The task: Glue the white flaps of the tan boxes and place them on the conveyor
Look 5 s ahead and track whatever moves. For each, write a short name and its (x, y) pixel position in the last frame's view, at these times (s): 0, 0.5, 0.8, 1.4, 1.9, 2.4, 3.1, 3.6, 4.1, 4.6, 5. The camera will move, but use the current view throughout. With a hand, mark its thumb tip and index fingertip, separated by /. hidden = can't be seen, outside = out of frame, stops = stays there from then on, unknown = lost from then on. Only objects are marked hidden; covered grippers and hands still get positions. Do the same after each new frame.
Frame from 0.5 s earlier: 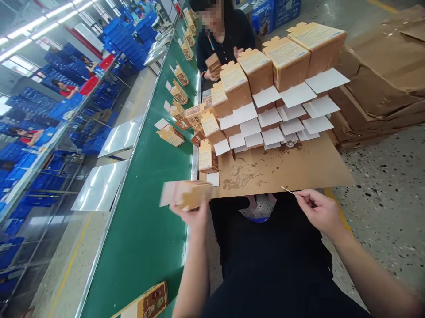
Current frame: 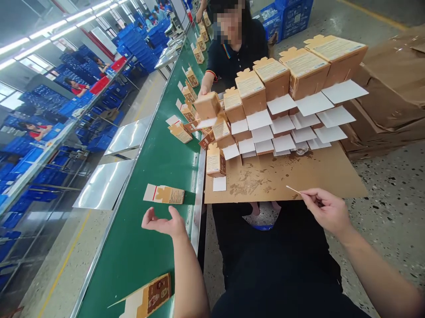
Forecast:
thin glue stick: (294, 190) (315, 149) (303, 150) (250, 188) (259, 203) (276, 209) (284, 200) (299, 198) (318, 182) (308, 151) (306, 151)
tan box with white flaps: (215, 162) (209, 173) (205, 183) (220, 179) (230, 182) (201, 184) (178, 157) stops
tan box with white flaps: (207, 140) (207, 140) (207, 140) (207, 140) (207, 140) (207, 140) (207, 140) (208, 141) (217, 172) (213, 182) (203, 183)
right hand: (301, 192)/(298, 195) (321, 153)/(319, 154) (310, 152)/(309, 155) (253, 191)/(252, 196) (266, 208)/(266, 214) (282, 213)/(281, 218) (290, 204)/(289, 208) (308, 204)/(304, 206) (324, 187)/(322, 189) (318, 157)/(316, 158) (313, 154)/(312, 155)

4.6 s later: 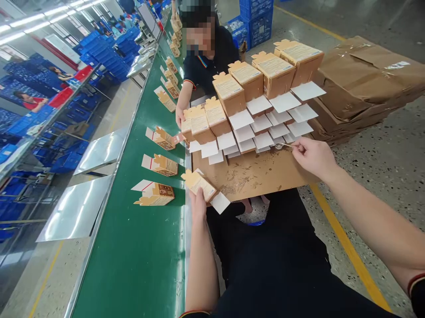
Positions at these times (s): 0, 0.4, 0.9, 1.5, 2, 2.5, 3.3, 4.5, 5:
thin glue stick: (286, 145) (284, 146) (283, 149) (240, 189) (256, 192) (271, 190) (284, 183) (282, 144) (281, 165)
tan box with white flaps: (203, 186) (193, 189) (201, 184) (212, 178) (224, 180) (181, 190) (151, 168) stops
tan box with white flaps: hidden hidden (184, 137) (184, 137) (184, 137) (184, 137) (190, 136) (210, 171) (219, 190)
left hand: (199, 185)/(193, 178) (191, 191)/(188, 178) (208, 187)/(195, 175) (215, 181)/(202, 177) (232, 188)/(211, 183) (202, 189)/(180, 192) (185, 137)/(179, 137) (200, 171)/(202, 174) (206, 190)/(206, 186)
right hand: (295, 150)/(293, 151) (291, 147)/(290, 149) (290, 150)/(287, 152) (244, 191)/(243, 196) (262, 196)/(262, 202) (277, 194)/(276, 198) (288, 187)/(288, 189) (289, 145)/(286, 148) (286, 168)/(288, 172)

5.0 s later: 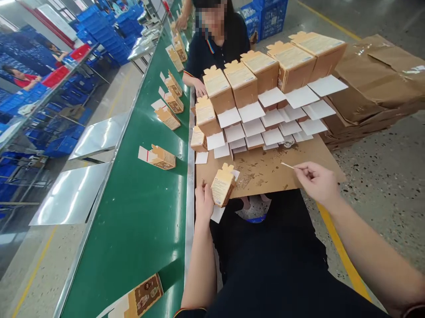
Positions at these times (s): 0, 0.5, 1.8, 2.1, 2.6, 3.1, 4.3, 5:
thin glue stick: (288, 165) (289, 173) (257, 197) (269, 194) (283, 185) (295, 184) (289, 144) (244, 188)
tan box with white flaps: (223, 185) (212, 189) (221, 182) (160, 184) (165, 127) stops
tan box with white flaps: (198, 140) (198, 140) (198, 140) (198, 140) (198, 140) (196, 148) (206, 172) (212, 180)
left hand: (208, 184)/(207, 181) (202, 195)/(204, 187) (230, 188)/(211, 184) (178, 181)/(156, 187) (193, 160)/(184, 164) (200, 172)/(189, 171) (198, 174)/(199, 180) (217, 181)/(205, 174)
right hand: (293, 168)/(294, 172) (294, 176)/(290, 179) (262, 200)/(262, 206) (274, 196)/(273, 200) (289, 189)/(287, 192) (301, 188)/(298, 190) (293, 146)/(291, 149) (251, 191)/(249, 196)

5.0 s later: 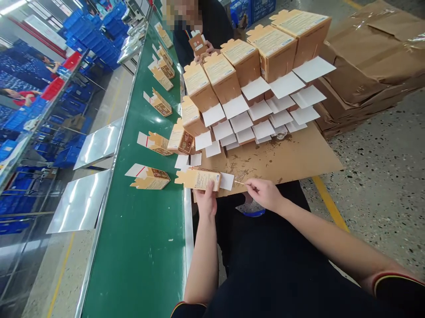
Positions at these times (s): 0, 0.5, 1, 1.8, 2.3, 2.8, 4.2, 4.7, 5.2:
thin glue stick: (240, 183) (238, 186) (255, 194) (260, 185) (283, 175) (288, 176) (241, 180) (241, 191) (262, 194)
tan box with white flaps: (201, 180) (210, 178) (217, 176) (138, 205) (128, 138) stops
tan box with white flaps: hidden hidden hidden (185, 122) (185, 122) (183, 126) (202, 184) (210, 182) (207, 186)
left hand: (212, 179)/(201, 172) (227, 180)/(204, 174) (232, 181)/(214, 174) (178, 195)/(156, 198) (168, 143)/(178, 142) (168, 124)/(189, 128) (215, 182)/(198, 178) (228, 184)/(206, 180) (220, 187)/(200, 188)
right hand: (248, 185)/(246, 190) (244, 188)/(244, 194) (261, 197)/(262, 202) (266, 188)/(267, 189) (289, 180)/(288, 180) (296, 181)/(293, 183) (249, 182)/(247, 186) (248, 194)/(249, 201) (268, 197)/(268, 201)

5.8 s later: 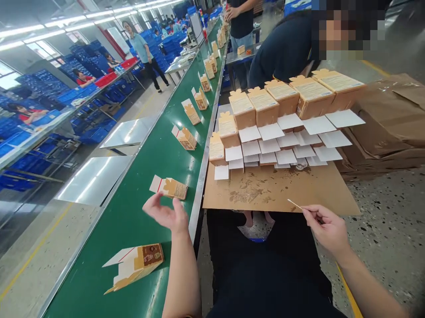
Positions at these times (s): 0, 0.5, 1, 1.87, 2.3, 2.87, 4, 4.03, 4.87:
thin glue stick: (295, 204) (301, 195) (302, 165) (246, 200) (256, 209) (279, 213) (290, 206) (292, 205) (238, 202)
tan box with white flaps: (216, 149) (214, 147) (211, 158) (223, 183) (234, 188) (181, 196) (189, 180) stops
tan box with white flaps: hidden hidden hidden (218, 149) (218, 149) (218, 149) (218, 147) (217, 149) (218, 184)
left hand: (177, 190)/(160, 189) (209, 148)/(212, 150) (213, 162)/(212, 160) (227, 188)/(213, 179) (241, 196)/(220, 185) (193, 196)/(172, 196) (216, 148)/(216, 152) (216, 148)/(216, 152) (220, 189)/(209, 183)
right hand: (300, 207)/(297, 210) (307, 199)/(303, 203) (306, 167)/(304, 169) (250, 204)/(250, 210) (263, 215)/(262, 222) (284, 217)/(282, 221) (296, 211)/(292, 214) (299, 211)/(295, 213) (242, 205)/(242, 211)

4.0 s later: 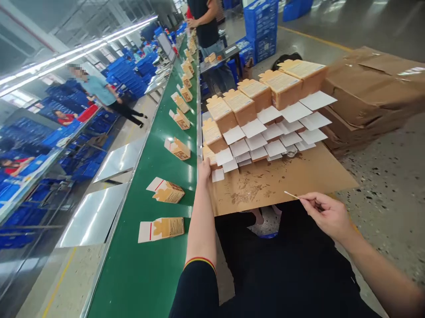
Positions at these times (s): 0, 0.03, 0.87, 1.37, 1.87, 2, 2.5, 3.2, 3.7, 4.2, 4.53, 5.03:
thin glue stick: (292, 194) (293, 193) (242, 204) (262, 204) (273, 206) (271, 205) (297, 175) (295, 151) (267, 189) (250, 203) (265, 198) (282, 196)
tan box with white flaps: (209, 155) (208, 157) (216, 192) (229, 195) (176, 228) (160, 237) (173, 212) stops
tan box with white flaps: (212, 135) (212, 135) (212, 135) (212, 135) (212, 135) (212, 135) (212, 135) (210, 138) (218, 186) (223, 190) (232, 192) (187, 207)
left hand: (208, 156)/(209, 159) (208, 156)/(209, 159) (221, 195)/(209, 192) (238, 201)/(216, 196) unknown
right hand: (298, 198)/(296, 202) (300, 197)/(298, 201) (247, 205)/(249, 212) (269, 208)/(270, 214) (278, 208)/(278, 212) (277, 208)/(277, 211) (301, 177)/(303, 180) (297, 151)/(297, 154) (273, 187)/(271, 191) (253, 201)/(252, 207) (272, 198)/(269, 205) (289, 197)/(288, 202)

